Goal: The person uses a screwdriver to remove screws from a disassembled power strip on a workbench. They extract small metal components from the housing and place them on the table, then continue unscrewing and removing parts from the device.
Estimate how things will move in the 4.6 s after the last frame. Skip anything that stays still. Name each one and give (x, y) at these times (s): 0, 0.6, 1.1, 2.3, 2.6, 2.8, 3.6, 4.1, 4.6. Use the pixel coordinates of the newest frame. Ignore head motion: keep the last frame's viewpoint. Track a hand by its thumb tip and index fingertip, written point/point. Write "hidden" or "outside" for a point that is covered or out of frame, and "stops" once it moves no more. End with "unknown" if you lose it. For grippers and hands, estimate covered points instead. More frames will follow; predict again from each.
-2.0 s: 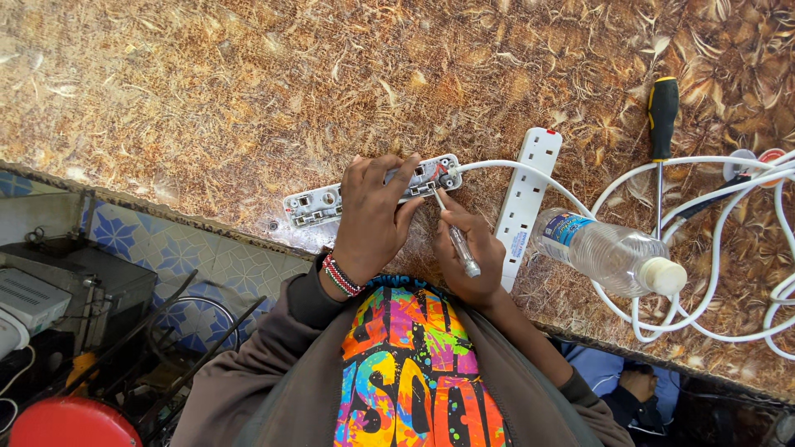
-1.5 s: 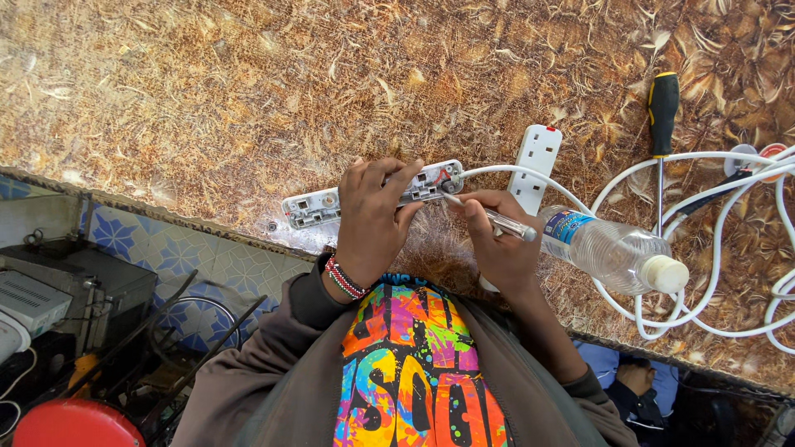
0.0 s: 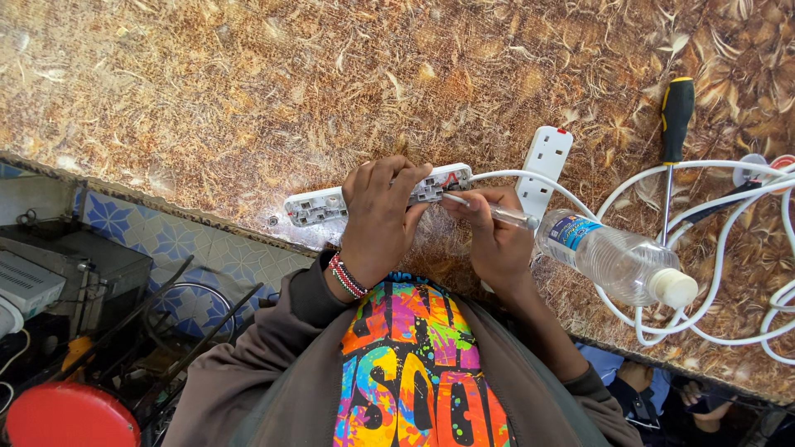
clear-handled tester screwdriver: (492, 211) (495, 210) (483, 221) (490, 235) (466, 240) (485, 219) (489, 214) (486, 228) (489, 217)
right hand: (477, 201)/(465, 198) (478, 198)/(470, 198) (453, 206)/(459, 199) (472, 231)/(478, 218) (448, 228)/(449, 219) (469, 210)/(468, 206) (474, 208)/(468, 204) (474, 218)/(471, 209) (477, 208)/(470, 200)

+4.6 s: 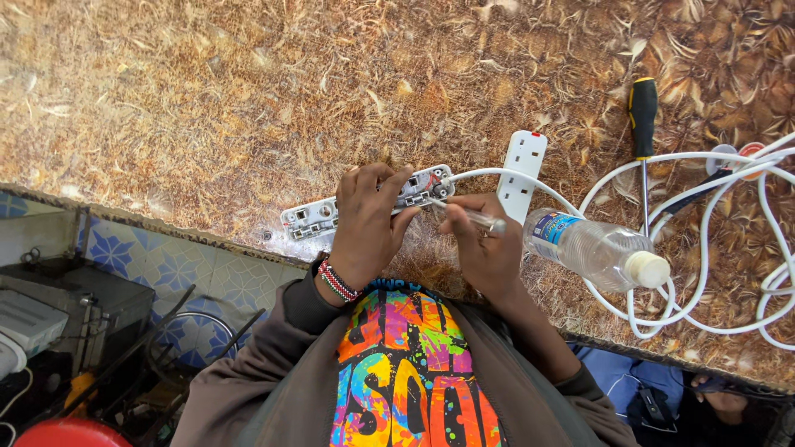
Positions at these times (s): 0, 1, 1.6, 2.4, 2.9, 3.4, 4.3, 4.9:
open white power strip housing with cord: (368, 202) (357, 206) (356, 204) (356, 203) (362, 202) (362, 203) (358, 202) (351, 200)
clear-handled tester screwdriver: (468, 215) (428, 230) (426, 231) (446, 224) (452, 229) (440, 233) (428, 237) (443, 235)
left hand: (418, 206)/(409, 172) (317, 241)/(290, 203) (315, 242)/(293, 205) (319, 241)/(291, 202) (327, 243)/(299, 194) (321, 239)/(304, 202) (322, 239)/(301, 201) (297, 206)/(275, 220)
right hand: (455, 207)/(449, 201) (419, 225)/(416, 213) (422, 234)/(419, 221) (443, 229)/(442, 218) (446, 229)/(445, 218) (435, 233)/(432, 221) (419, 236)/(416, 224) (438, 233)/(435, 220)

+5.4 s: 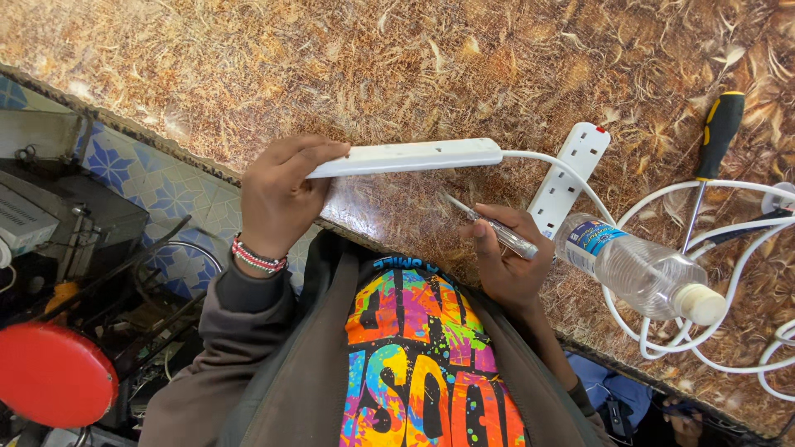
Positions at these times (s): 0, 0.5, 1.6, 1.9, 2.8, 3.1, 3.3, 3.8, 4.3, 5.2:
open white power strip housing with cord: (400, 158) (410, 151) (417, 154) stops
clear-handled tester screwdriver: (491, 226) (523, 213) (484, 211) (492, 211) (495, 224) (491, 224) (495, 227) (476, 218) (473, 213) (453, 232)
left hand: (333, 156)/(349, 149) (341, 174)/(340, 139) (426, 175)/(431, 155) (431, 178)/(442, 169) (436, 187)/(434, 166) (441, 186)/(431, 167) (437, 192)/(432, 168) (390, 186)/(369, 132) (360, 188)/(334, 143) (395, 173)/(394, 168)
right hand: (482, 221)/(480, 206) (517, 209)/(515, 194) (482, 220)/(477, 196) (489, 217)/(486, 196) (490, 231)/(487, 208) (489, 228)/(483, 208) (486, 229)/(487, 215) (466, 216)/(468, 196) (461, 201)/(465, 190) (434, 227)/(434, 208)

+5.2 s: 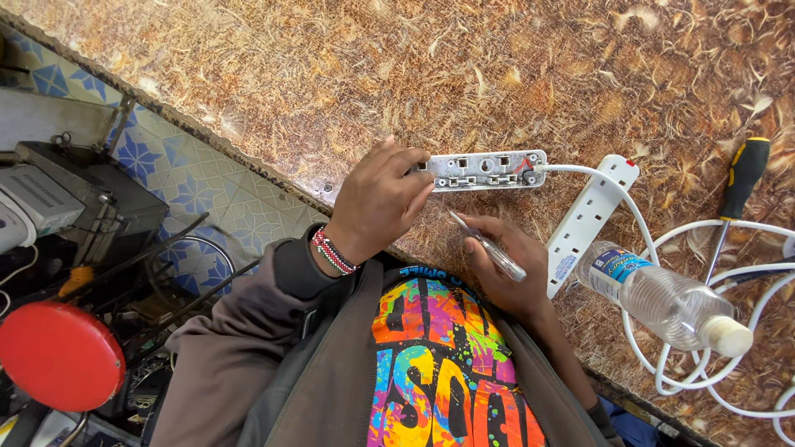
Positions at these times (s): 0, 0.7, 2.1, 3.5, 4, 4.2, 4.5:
clear-handled tester screwdriver: (487, 245) (530, 249) (574, 314) (582, 301) (554, 316) (547, 319) (562, 318)
small brass contact clip: hidden (469, 228) (502, 247) (490, 246) stops
left hand: (435, 184)/(433, 179) (451, 237)/(453, 224) (481, 255)/(495, 240) (479, 250)/(497, 235) (477, 240)/(493, 224) stops
right hand: (469, 238)/(470, 221) (524, 254)/(508, 229) (514, 271)/(521, 265) (528, 272)/(532, 262) (508, 275)/(514, 273) (503, 273)/(512, 273) (515, 278)/(523, 271)

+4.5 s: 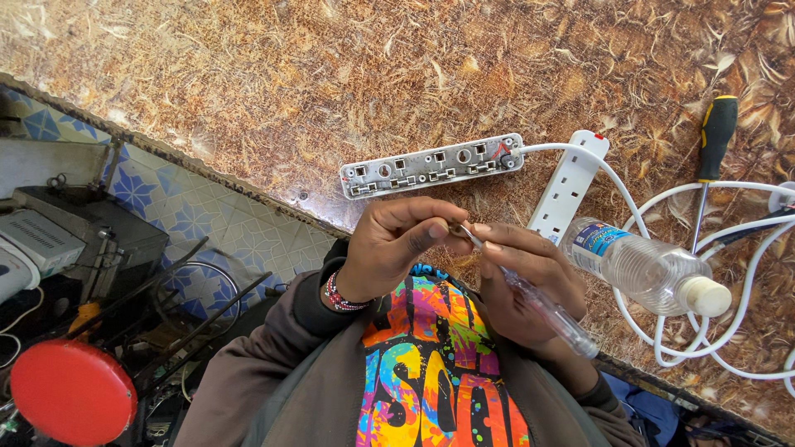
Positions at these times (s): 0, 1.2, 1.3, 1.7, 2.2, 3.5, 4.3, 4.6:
clear-handled tester screwdriver: (528, 293) (559, 273) (556, 273) (549, 275) (531, 288) (447, 216) (417, 230) (417, 230)
left hand: (442, 228)/(458, 213) (447, 238)/(461, 222) (445, 237)/(460, 219) (443, 232)/(457, 213) (437, 224)/(451, 202) (410, 230)/(405, 214) (400, 233)/(385, 230) (381, 217)/(400, 207)
right hand: (479, 260)/(486, 251) (500, 253)/(503, 245) (495, 251)/(498, 244) (490, 250)/(493, 241) (477, 255)/(486, 249) (445, 241)/(455, 219) (407, 239)/(403, 225) (457, 224)/(465, 208)

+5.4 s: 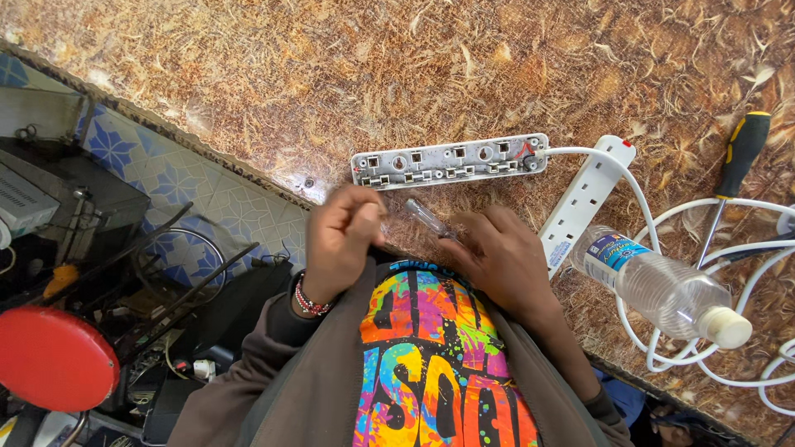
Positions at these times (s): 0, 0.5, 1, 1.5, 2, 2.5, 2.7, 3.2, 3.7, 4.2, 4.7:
clear-handled tester screwdriver: (437, 227) (507, 178) (481, 155) (463, 161) (451, 175) (455, 183) (469, 173) (460, 193) (464, 192) (461, 190) (454, 193)
left hand: (378, 208)/(387, 212) (346, 164)/(346, 142) (388, 186)/(356, 112) (385, 190)/(373, 143) (383, 189)/(372, 146) (383, 186)/(373, 148) (383, 187)/(372, 149) (384, 187)/(373, 150) (379, 177)/(376, 138) stops
right hand: (444, 240)/(457, 216) (493, 187)/(498, 173) (461, 165)/(463, 157) (443, 166)/(451, 160) (434, 181)/(437, 166) (437, 185)/(444, 174) (451, 175)/(458, 170) (440, 192)/(454, 181) (449, 194)/(456, 187) (444, 188)/(452, 184) (438, 188)/(444, 180)

